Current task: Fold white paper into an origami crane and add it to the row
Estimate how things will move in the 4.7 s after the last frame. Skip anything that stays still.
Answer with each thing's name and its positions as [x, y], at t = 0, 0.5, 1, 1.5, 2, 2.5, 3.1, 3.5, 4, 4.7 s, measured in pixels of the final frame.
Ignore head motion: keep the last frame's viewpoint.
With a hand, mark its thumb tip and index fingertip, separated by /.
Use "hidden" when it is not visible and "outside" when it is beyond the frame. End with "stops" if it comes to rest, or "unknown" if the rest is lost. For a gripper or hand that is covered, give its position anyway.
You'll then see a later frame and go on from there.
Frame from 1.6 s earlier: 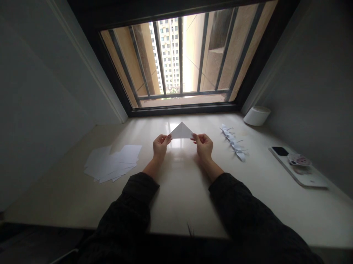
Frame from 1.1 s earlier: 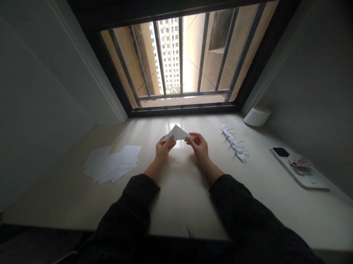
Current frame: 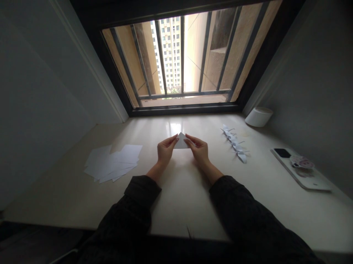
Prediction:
white square origami paper: [181, 142] [182, 144] [180, 142] [184, 141] [182, 141] [181, 140] [185, 135] [184, 135] [184, 136] [178, 136]
left hand: [179, 140]/[177, 135] [180, 141]/[178, 136] [177, 138]/[175, 137] [178, 139]/[177, 138] [177, 138]/[177, 139] [175, 138]/[175, 140] [182, 141]/[182, 141] [183, 142]/[182, 143] [181, 141]/[180, 143] [173, 138]/[172, 141]
right hand: [186, 140]/[186, 135] [187, 140]/[187, 136] [187, 139]/[193, 130] [183, 141]/[183, 143] [181, 144]/[180, 145] [180, 144]/[182, 148] [186, 140]/[187, 146] [186, 140]/[187, 144] [193, 135]/[193, 140] [191, 137]/[187, 140]

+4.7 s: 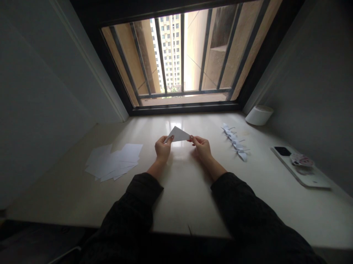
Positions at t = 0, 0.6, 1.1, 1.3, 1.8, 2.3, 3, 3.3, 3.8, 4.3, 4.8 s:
white square origami paper: [178, 135] [182, 134] [180, 133] [180, 134] [184, 132] [185, 132] [181, 135] [180, 137] [178, 140] [179, 140] [184, 138]
left hand: [173, 136]/[172, 140] [175, 137]/[173, 134] [179, 138]/[179, 142] [176, 136]/[175, 141] [173, 135]/[172, 141] [170, 134]/[173, 137] [173, 136]/[171, 129] [175, 136]/[174, 135] [173, 134]/[174, 138] [168, 132]/[166, 132] [175, 137]/[176, 139]
right hand: [191, 136]/[188, 139] [188, 138]/[187, 142] [183, 141]/[182, 145] [182, 142]/[182, 145] [189, 137]/[190, 139] [190, 136]/[191, 139] [187, 139]/[188, 143] [184, 141]/[187, 146] [179, 149]/[184, 134] [188, 137]/[189, 143] [193, 135]/[192, 138]

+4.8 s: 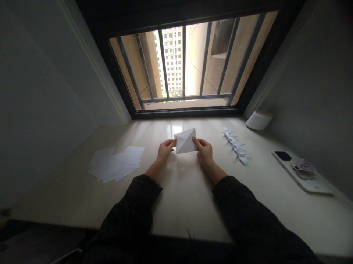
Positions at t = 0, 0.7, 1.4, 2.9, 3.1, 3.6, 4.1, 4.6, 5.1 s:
right hand: [194, 138]/[193, 142] [193, 139]/[193, 140] [192, 139]/[193, 141] [193, 139]/[197, 140] [194, 139]/[198, 140] [195, 138]/[199, 140] [194, 138]/[199, 140] [195, 139]/[200, 140] [186, 142]/[185, 143]

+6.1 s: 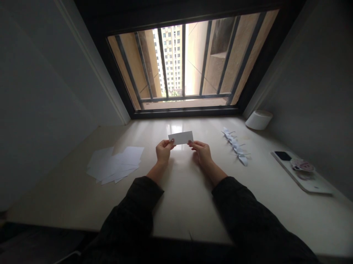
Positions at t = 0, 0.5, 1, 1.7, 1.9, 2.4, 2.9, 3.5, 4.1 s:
white square origami paper: [181, 138] [182, 142] [183, 137] [188, 137] [188, 138] [186, 139] [185, 140] [186, 142] [183, 141]
left hand: [174, 139]/[172, 143] [175, 140]/[173, 142] [183, 145]/[183, 145] [179, 143]/[179, 145] [179, 142]/[180, 145] [179, 143]/[177, 147] [178, 143]/[177, 147] [172, 138]/[176, 138] [174, 139]/[175, 142]
right hand: [189, 142]/[189, 144] [185, 145]/[185, 146] [186, 143]/[186, 147] [194, 139]/[193, 143] [195, 139]/[194, 143] [189, 142]/[193, 132] [188, 143]/[190, 135] [190, 140]/[190, 145] [194, 139]/[193, 141]

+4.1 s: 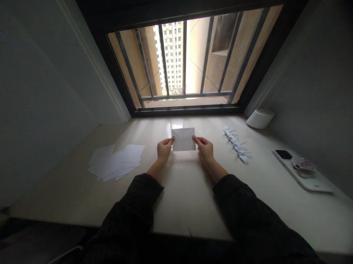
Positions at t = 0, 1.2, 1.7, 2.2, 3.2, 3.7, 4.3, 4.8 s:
left hand: [174, 137]/[175, 140] [176, 138]/[174, 135] [175, 137]/[174, 136] [175, 137]/[174, 137] [180, 140]/[179, 142] [179, 139]/[178, 140] [180, 140]/[180, 141] [185, 143]/[184, 143]
right hand: [195, 137]/[194, 140] [193, 137]/[196, 135] [194, 137]/[194, 137] [194, 137]/[194, 137] [196, 136]/[197, 137] [187, 140]/[187, 141] stops

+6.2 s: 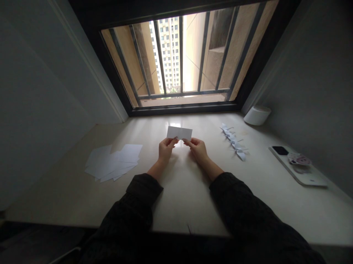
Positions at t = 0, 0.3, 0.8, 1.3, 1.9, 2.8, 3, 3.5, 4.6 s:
left hand: [177, 138]/[177, 140] [180, 141]/[180, 142] [174, 137]/[174, 139] [178, 138]/[179, 140] [173, 136]/[176, 140] stops
right hand: [185, 140]/[185, 143] [183, 141]/[184, 144] [187, 138]/[187, 142] [191, 135]/[192, 141] [190, 136]/[189, 141] [184, 138]/[187, 129] [185, 138]/[186, 133] [194, 133]/[192, 136] [188, 134]/[189, 130]

